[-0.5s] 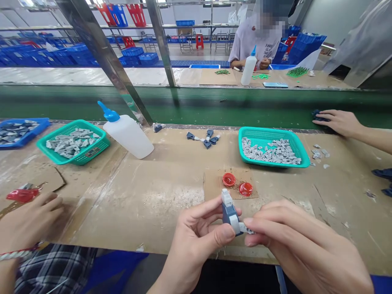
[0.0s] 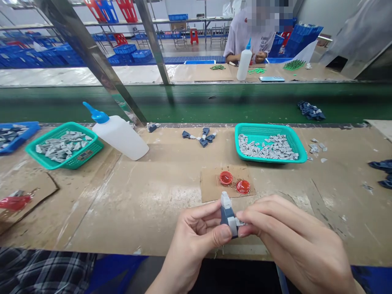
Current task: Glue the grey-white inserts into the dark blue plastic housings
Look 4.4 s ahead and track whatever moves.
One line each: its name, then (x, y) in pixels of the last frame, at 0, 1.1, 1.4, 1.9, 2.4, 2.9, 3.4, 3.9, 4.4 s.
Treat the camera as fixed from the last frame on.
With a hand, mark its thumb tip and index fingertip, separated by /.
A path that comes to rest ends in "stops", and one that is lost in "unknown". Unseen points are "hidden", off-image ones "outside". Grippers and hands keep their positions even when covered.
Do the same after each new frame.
dark blue housing with grey tip: (228, 215) (226, 220) (225, 219) (225, 217) (215, 206) (170, 182) hidden hidden hidden
grey-white insert: (240, 222) (241, 225) (236, 224) (236, 221) (259, 219) hidden hidden hidden (316, 148)
bunch of dark blue housings: (311, 111) (311, 111) (311, 111) (311, 111) (311, 111) (311, 111) (311, 111) (311, 111) (261, 85)
left hand: (237, 230)/(235, 206) (231, 231)/(233, 204) (230, 230)/(232, 203) (233, 224)/(237, 203) (215, 214)/(216, 191) (172, 181)/(172, 172) (171, 144)/(169, 136) (247, 117)/(247, 97) (240, 113)/(240, 105)
right hand: (258, 223)/(239, 223) (251, 229)/(239, 226) (249, 226)/(235, 225) (254, 225)/(233, 223) (264, 220)/(261, 220) (275, 189)/(270, 185) (271, 186)/(263, 184) unknown

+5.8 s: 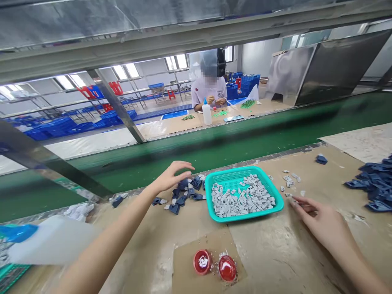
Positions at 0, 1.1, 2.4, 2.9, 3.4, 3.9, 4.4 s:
bunch of dark blue housings: (187, 191) (182, 213) (138, 284) stops
dark blue housing with grey tip: hidden hidden (158, 242) outside outside outside outside
grey-white insert: hidden hidden (235, 280) (236, 279) (240, 283) outside hidden
left hand: (191, 173)/(194, 171) (199, 206)/(201, 195) (171, 232)/(178, 228) outside outside outside outside
right hand: (293, 205)/(293, 201) (242, 193)/(234, 194) (234, 283)/(241, 277) (236, 281)/(242, 277) (241, 286)/(249, 282) outside outside

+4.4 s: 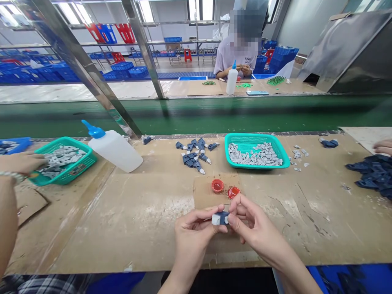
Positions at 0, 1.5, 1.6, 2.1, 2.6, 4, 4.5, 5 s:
dark blue housing with grey tip: (220, 218) (132, 182) (132, 182) (132, 182) (132, 182) hidden hidden hidden
dark blue housing with grey tip: (199, 167) (199, 167) (199, 169) (183, 157) (181, 192) (222, 210) (205, 193) (125, 191)
grey-white insert: hidden hidden hidden (253, 188) (238, 192) hidden hidden hidden
left hand: (228, 223)/(218, 215) (187, 171)/(201, 166) (197, 171)/(207, 167) (179, 157)/(184, 152) (179, 190)/(180, 182) (223, 214)/(218, 201) (208, 202)/(208, 184) (131, 193)/(127, 183)
right hand: (225, 213)/(231, 216) (253, 151)/(246, 152) (259, 157)/(254, 157) (253, 188)/(251, 187) (239, 191)/(240, 195) (225, 211)/(233, 213) (229, 186)/(227, 194) (239, 151)/(235, 149)

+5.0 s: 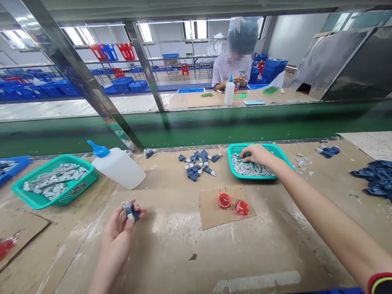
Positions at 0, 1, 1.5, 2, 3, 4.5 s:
dark blue housing with grey tip: (131, 211) (137, 200) (137, 200) (137, 200) hidden hidden
dark blue housing with grey tip: hidden hidden (196, 167) (224, 208) (228, 236) (131, 202)
left hand: (136, 212)/(133, 200) (189, 179)/(196, 177) (189, 178)/(197, 171) (221, 210)/(218, 200) (228, 236)/(225, 224) (187, 175)/(182, 166)
right hand: (244, 161)/(240, 160) (255, 205)/(253, 209) (249, 203)/(249, 209) (255, 211)/(253, 218) (233, 229)/(237, 229) (240, 161)/(239, 157)

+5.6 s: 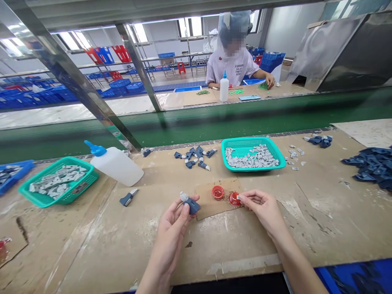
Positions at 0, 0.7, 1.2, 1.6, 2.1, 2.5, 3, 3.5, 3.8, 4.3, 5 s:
dark blue housing with grey tip: (190, 203) (218, 212) (218, 226) (210, 204) (156, 194) (149, 182) stops
grey-white insert: (238, 197) (231, 213) hidden hidden hidden hidden hidden hidden hidden hidden hidden
dark blue housing with grey tip: (190, 164) (190, 164) (190, 164) (190, 164) (190, 164) (190, 164) (190, 163) (181, 180) (179, 190) (195, 198) (219, 209)
grey-white insert: hidden hidden hidden hidden hidden hidden (251, 163) (241, 194) (239, 196) (239, 196) (232, 211)
left hand: (190, 204)/(191, 195) (223, 218)/(215, 209) (222, 225)/(217, 221) (217, 214)/(212, 194) (161, 194)/(161, 188) (148, 187)/(151, 178) (194, 168)/(194, 163) (179, 181)/(182, 174) (181, 189)/(184, 185) (196, 200)/(194, 193) (221, 212)/(215, 201)
right hand: (239, 197)/(241, 199) (232, 213)/(236, 215) (224, 227)/(227, 217) (223, 202)/(220, 203) (242, 151)/(238, 149) (233, 149)/(234, 152) (249, 167)/(250, 160) (242, 194)/(243, 196) (240, 195)/(242, 199) (239, 196)/(242, 200) (234, 210)/(238, 214)

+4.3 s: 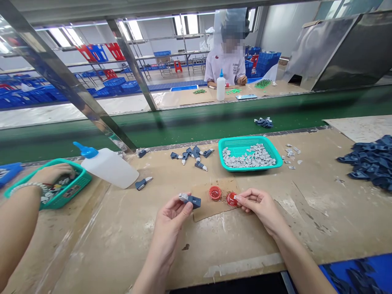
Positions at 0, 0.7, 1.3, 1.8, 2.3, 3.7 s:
dark blue housing with grey tip: (191, 200) (215, 212) (214, 211) (150, 189) (140, 184) (140, 184)
grey-white insert: (236, 197) (228, 213) hidden hidden hidden hidden
dark blue housing with grey tip: (201, 166) (201, 166) (201, 166) (201, 166) (201, 166) (204, 200)
left hand: (192, 202)/(190, 194) (218, 214)/(212, 202) (223, 224)/(220, 201) (154, 195)/(154, 182) (189, 170)/(199, 163) (206, 203)/(204, 195)
right hand: (236, 196)/(239, 201) (231, 212)/(235, 216) (216, 216)/(227, 219) (229, 152)/(225, 150) (232, 153)/(232, 153) (236, 194)/(249, 198)

